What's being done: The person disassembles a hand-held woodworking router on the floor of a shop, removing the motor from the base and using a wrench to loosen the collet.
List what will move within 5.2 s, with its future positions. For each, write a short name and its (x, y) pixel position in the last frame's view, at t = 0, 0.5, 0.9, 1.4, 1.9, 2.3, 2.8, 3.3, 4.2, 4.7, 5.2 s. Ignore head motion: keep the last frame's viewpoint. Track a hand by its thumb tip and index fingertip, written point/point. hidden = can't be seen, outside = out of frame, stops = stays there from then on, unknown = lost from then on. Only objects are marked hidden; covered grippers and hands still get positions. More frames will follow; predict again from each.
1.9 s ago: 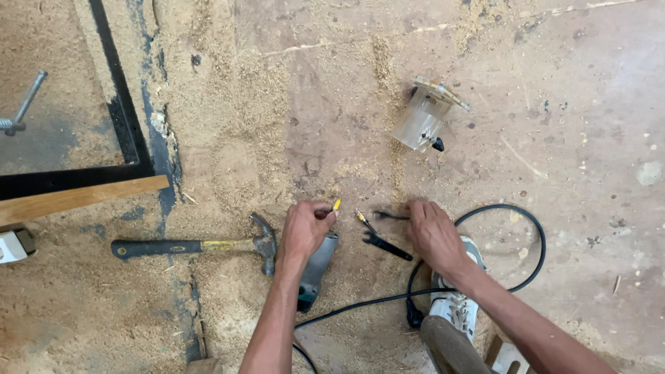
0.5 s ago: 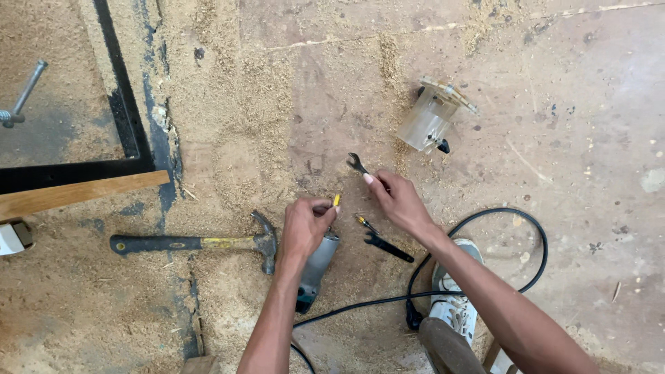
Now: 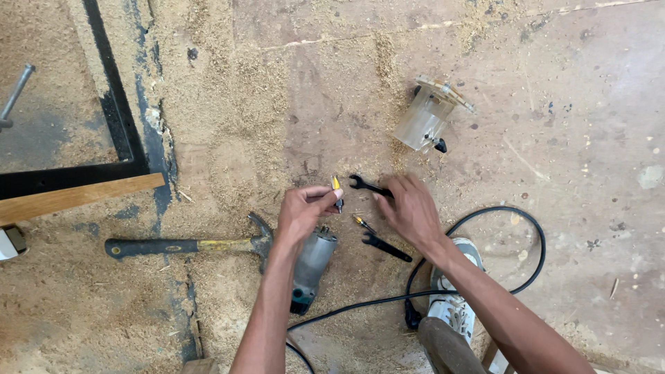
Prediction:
grey and teal corded router motor: (312, 268) (312, 268) (312, 268) (312, 268) (312, 268) (312, 268) (312, 268) (312, 268) (321, 266) (327, 264) (333, 263)
blue-black open-end wrench: (378, 190) (384, 200) (392, 209) (422, 224) (390, 225) (411, 209) (404, 204) stops
yellow router bit with collet nut: (338, 191) (339, 194) (352, 208) (368, 213) (368, 218) (368, 222) (389, 223) (370, 215) (349, 221) (351, 226) (358, 223)
left hand: (335, 194)/(335, 191) (339, 197)/(332, 194) (344, 211)/(355, 202) (373, 235)/(367, 206) (374, 240)/(371, 213) (381, 238)/(372, 213) (382, 237)/(380, 213) (351, 243)/(316, 209) (346, 260)/(320, 233) (351, 262)/(320, 234) (358, 255)/(325, 228)
right hand: (376, 197)/(381, 190) (390, 213)/(397, 204) (398, 218)/(395, 216) (426, 232)/(412, 236) (396, 232)/(392, 242) (410, 210)/(411, 212) (399, 222)/(393, 211) (369, 220)/(366, 206) (342, 234)/(341, 218) (337, 238)/(346, 242) (349, 235)/(345, 228)

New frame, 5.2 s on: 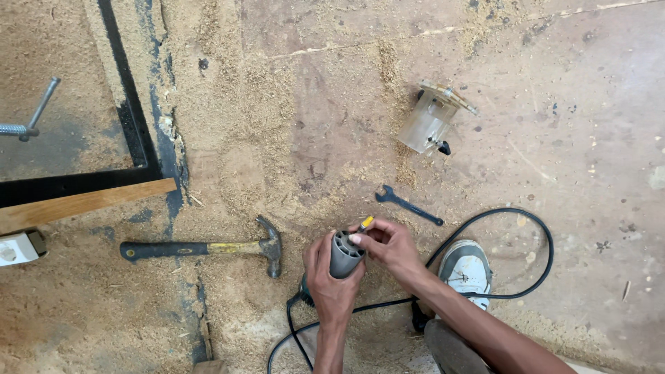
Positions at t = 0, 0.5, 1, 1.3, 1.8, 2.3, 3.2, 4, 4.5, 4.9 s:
right hand: (353, 238)/(350, 231) (351, 238)/(363, 240) (388, 229)/(374, 236) (393, 221)/(377, 239) (380, 219)/(357, 234) (358, 219)/(355, 213) (358, 221)/(350, 216) (388, 213)/(375, 237) (362, 226)/(348, 219) (359, 224)/(357, 227)

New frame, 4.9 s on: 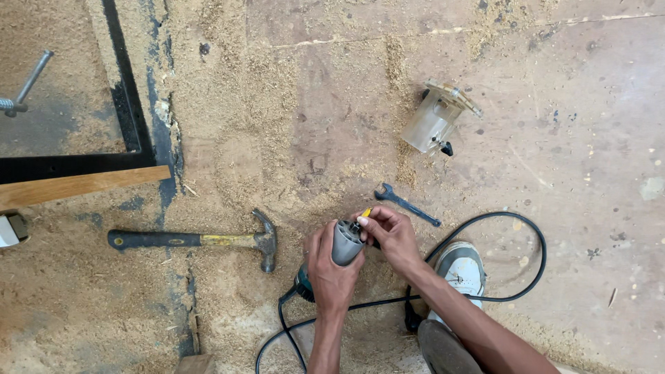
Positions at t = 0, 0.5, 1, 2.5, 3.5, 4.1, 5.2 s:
yellow router bit with collet nut: (362, 218) (365, 218) (365, 218) (353, 206) (354, 207) (362, 211) (369, 215)
right hand: (358, 220)/(356, 223) (362, 218)/(365, 223) (362, 223)/(361, 224) (366, 224)/(362, 207) (359, 225)/(371, 198) (363, 231)/(359, 223) (355, 232)/(352, 220)

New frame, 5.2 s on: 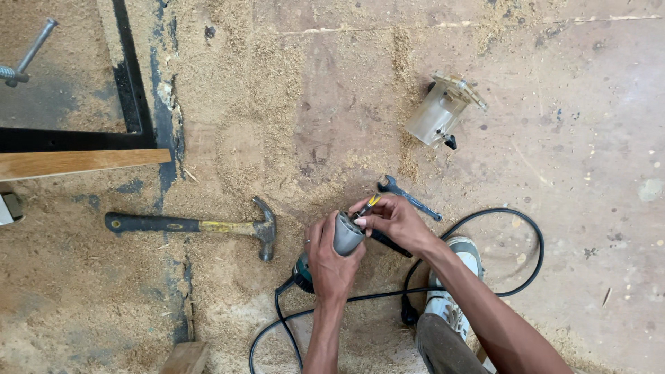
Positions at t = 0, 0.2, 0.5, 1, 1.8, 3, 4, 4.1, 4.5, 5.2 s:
yellow router bit with collet nut: (369, 205) (369, 202) (373, 207) (374, 204) (376, 207) (356, 197) (371, 213) (375, 213) (375, 220) (381, 221)
left hand: (360, 243)/(338, 212) (360, 244)/(339, 215) (363, 246)/(343, 214) (364, 247)/(344, 216) (363, 249)/(344, 217) (363, 247)/(343, 215) (361, 229)/(355, 209) (362, 230)/(357, 211) (365, 232)/(362, 216) (369, 234)/(368, 216)
right hand: (355, 222)/(352, 209) (356, 218)/(360, 205) (356, 223)/(354, 209) (361, 226)/(359, 197) (364, 226)/(366, 190) (357, 213)/(362, 208) (373, 220)/(368, 207) (378, 221)/(372, 204) (383, 225)/(375, 214) (387, 226)/(378, 216)

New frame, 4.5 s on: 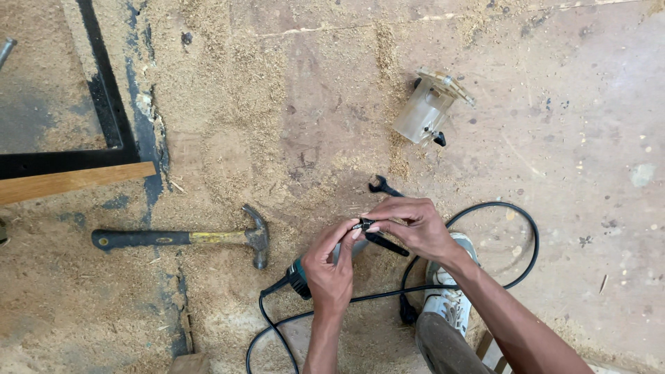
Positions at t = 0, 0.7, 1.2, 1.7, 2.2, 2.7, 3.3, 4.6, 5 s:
flat black open-end wrench: (386, 243) (386, 243) (386, 243) (386, 243) (386, 243) (386, 243) (386, 243) (353, 221) (359, 223)
yellow router bit with collet nut: (365, 223) (371, 224) (380, 225) (382, 224) (383, 224) (381, 228) (380, 228) (414, 207) (412, 208)
left hand: (355, 236)/(351, 220) (359, 238)/(358, 219) (375, 240)/(366, 218) (373, 241)/(367, 222) (370, 239)/(365, 226) (367, 241)/(364, 227) (367, 242)/(366, 228) (342, 218)/(355, 219) (362, 202)/(369, 208)
right hand: (373, 228)/(364, 217) (377, 229)/(368, 219) (384, 235)/(377, 220) (387, 231)/(380, 218) (386, 230)/(382, 219) (386, 234)/(381, 223) (389, 231)/(383, 223) (417, 212)/(409, 201) (415, 210)/(405, 199)

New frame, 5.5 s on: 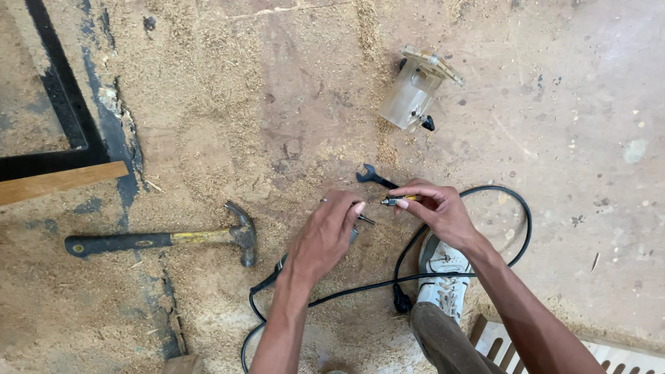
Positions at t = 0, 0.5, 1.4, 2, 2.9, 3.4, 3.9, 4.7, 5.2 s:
grey and teal corded router motor: (327, 252) (327, 252) (317, 249) (316, 251) (314, 250) stops
flat black open-end wrench: (341, 213) (334, 210) (322, 198) stops
yellow router bit with collet nut: (398, 201) (375, 213) (366, 206) (360, 209) (354, 212) (355, 213) (360, 206) stops
left hand: (355, 212)/(365, 212) (323, 194)/(330, 183) (341, 216)/(328, 212) (335, 211)/(316, 202) (336, 212)/(323, 205) (336, 213)/(323, 206) (335, 213)/(322, 206) (335, 213)/(322, 206) (331, 213)/(314, 196)
right hand: (401, 204)/(390, 193) (377, 222)/(363, 211) (368, 216)/(353, 209) (360, 218)/(346, 208) (361, 225)/(338, 202) (376, 225)/(348, 197) (378, 233)/(354, 212) (370, 240)/(353, 218) (369, 226)/(343, 203)

